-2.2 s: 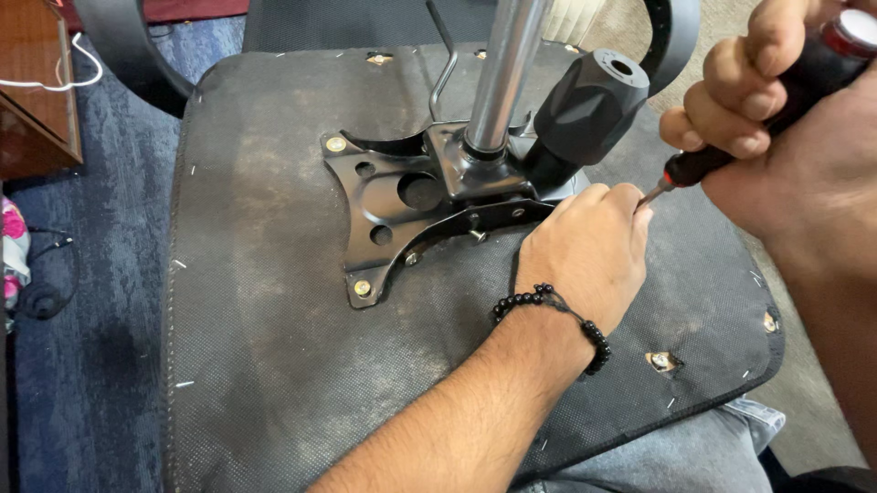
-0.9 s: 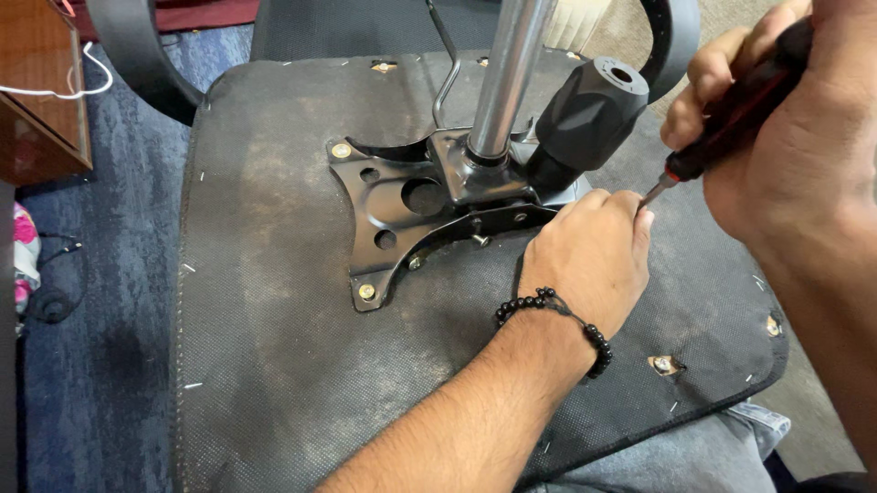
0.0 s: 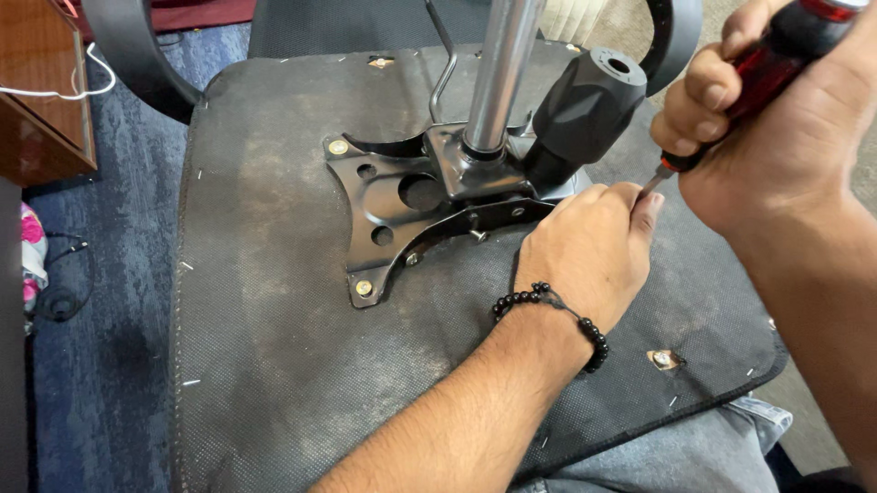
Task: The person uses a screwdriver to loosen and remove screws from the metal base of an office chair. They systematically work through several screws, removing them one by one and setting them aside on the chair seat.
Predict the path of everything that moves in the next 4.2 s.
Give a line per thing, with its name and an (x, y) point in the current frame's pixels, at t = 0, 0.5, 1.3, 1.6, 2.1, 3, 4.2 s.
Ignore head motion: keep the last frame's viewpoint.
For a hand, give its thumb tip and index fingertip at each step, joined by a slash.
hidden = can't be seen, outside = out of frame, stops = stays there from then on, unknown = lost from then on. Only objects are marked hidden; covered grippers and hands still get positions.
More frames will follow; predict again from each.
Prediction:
red and black screwdriver: (740, 99) (737, 98) (732, 91) (729, 95) (733, 93) (715, 115) (733, 106)
left hand: (658, 199)/(634, 212) (654, 199)/(635, 204) (651, 201)/(635, 203) (651, 201)/(633, 202) (651, 198)/(638, 195) (653, 198)/(635, 204) (661, 188)/(642, 195)
right hand: (873, 17)/(751, 89) (873, 30)/(736, 100) (859, 18)/(727, 98) (865, 14)/(729, 98) (859, 17)/(725, 100) (849, 47)/(750, 111) (850, 30)/(745, 107)

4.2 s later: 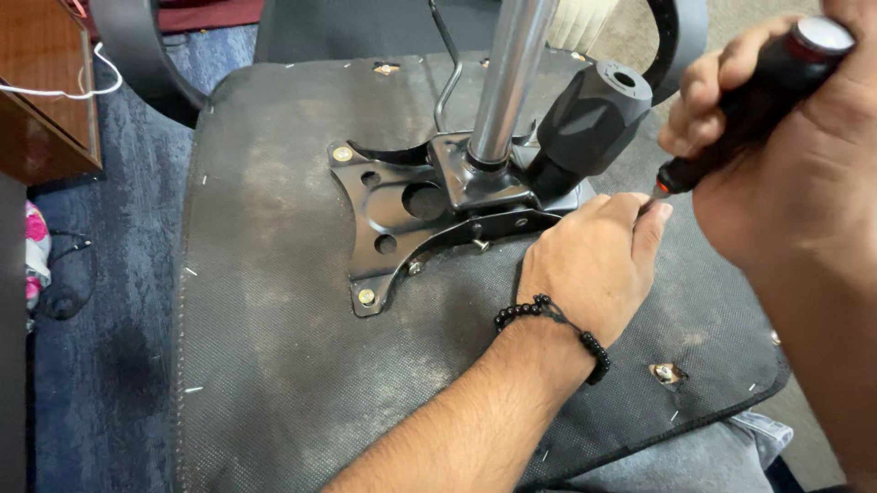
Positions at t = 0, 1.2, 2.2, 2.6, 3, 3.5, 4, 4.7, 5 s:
red and black screwdriver: (740, 123) (757, 129) (752, 128) (756, 128) (725, 117) (738, 136) (766, 137) (752, 143) (764, 146)
right hand: (860, 51)/(752, 124) (849, 42)/(765, 126) (845, 42)/(759, 122) (847, 49)/(766, 117) (809, 51)/(741, 123) (819, 65)/(762, 140) (846, 71)/(783, 120) (873, 74)/(792, 114) (868, 59)/(776, 127)

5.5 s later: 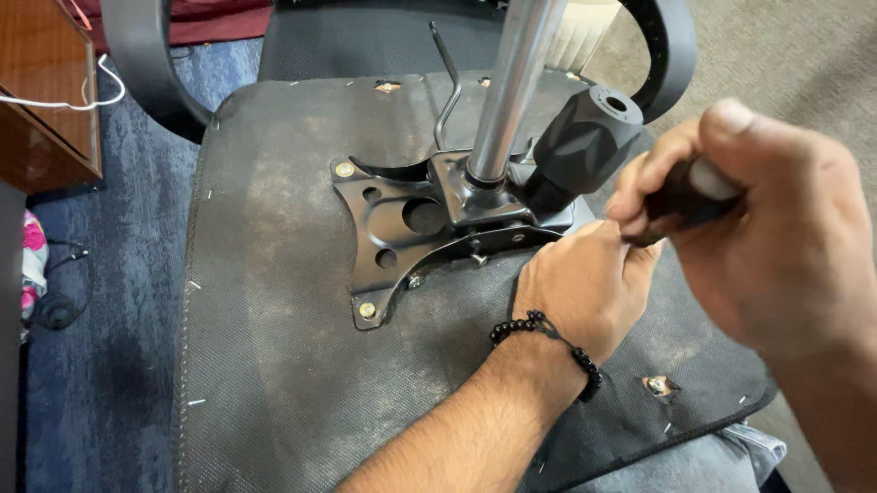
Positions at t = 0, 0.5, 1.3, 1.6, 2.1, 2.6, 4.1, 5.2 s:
red and black screwdriver: (678, 203) (692, 339) (725, 323) (734, 273) (767, 221) (701, 239) (478, 279) (505, 260)
left hand: (658, 237)/(628, 248) (650, 275)/(639, 263) (680, 271)/(622, 220) (655, 270)/(634, 243) (654, 259)/(608, 181) (555, 271)/(504, 216) (428, 212)/(433, 262) (444, 239)/(430, 192)
right hand: (746, 130)/(673, 186) (689, 273)/(672, 336) (802, 321)/(783, 290) (721, 297)/(770, 254) (839, 211)/(852, 169) (763, 243)/(793, 177) (455, 328)/(482, 236) (576, 226)/(541, 235)

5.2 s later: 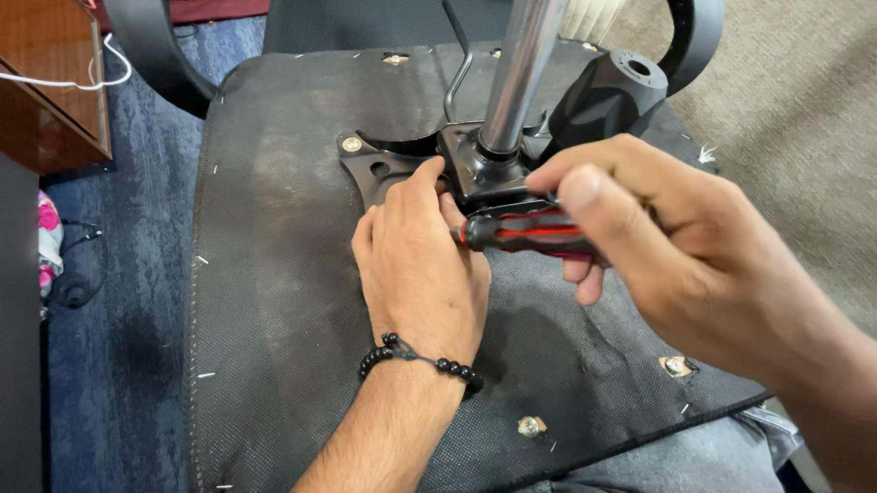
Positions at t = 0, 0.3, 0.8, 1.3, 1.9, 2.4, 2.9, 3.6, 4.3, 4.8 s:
red and black screwdriver: (514, 233) (512, 237) (534, 232) (532, 246) (512, 258) (535, 256) (531, 249) (535, 231) (532, 260) (536, 250)
left hand: (451, 215)/(436, 166) (506, 238)/(442, 155) (515, 233)/(451, 156) (521, 216)/(450, 158) (503, 213)/(452, 163) (506, 210)/(454, 156) stops
right hand: (589, 194)/(552, 206) (572, 304)/(534, 222) (606, 179)/(588, 254) (572, 235)/(600, 259) (549, 265)/(579, 288) (570, 293)/(577, 234) (600, 251)/(591, 240) (596, 270)/(582, 223) (564, 283)/(568, 253) (582, 284)/(573, 247)

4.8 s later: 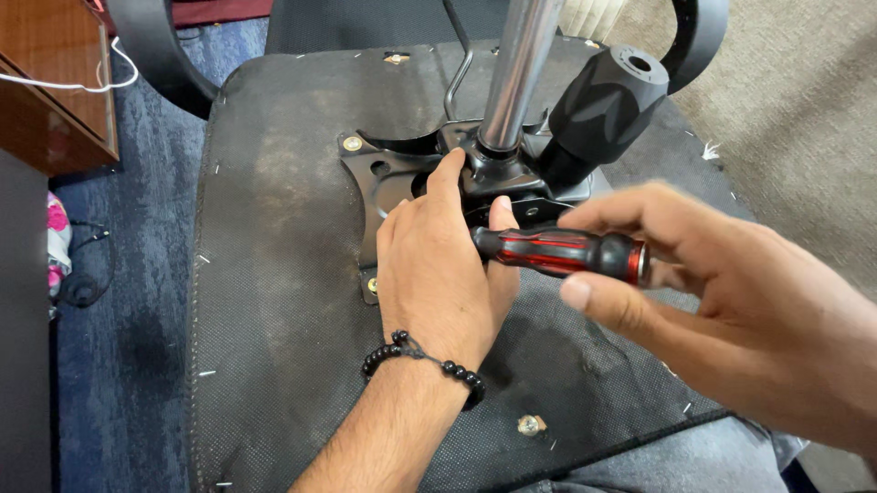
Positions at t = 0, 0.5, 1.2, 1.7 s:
right hand: (581, 285)/(573, 248) (596, 207)/(595, 296) (590, 206)/(611, 259) (581, 198)/(586, 251)

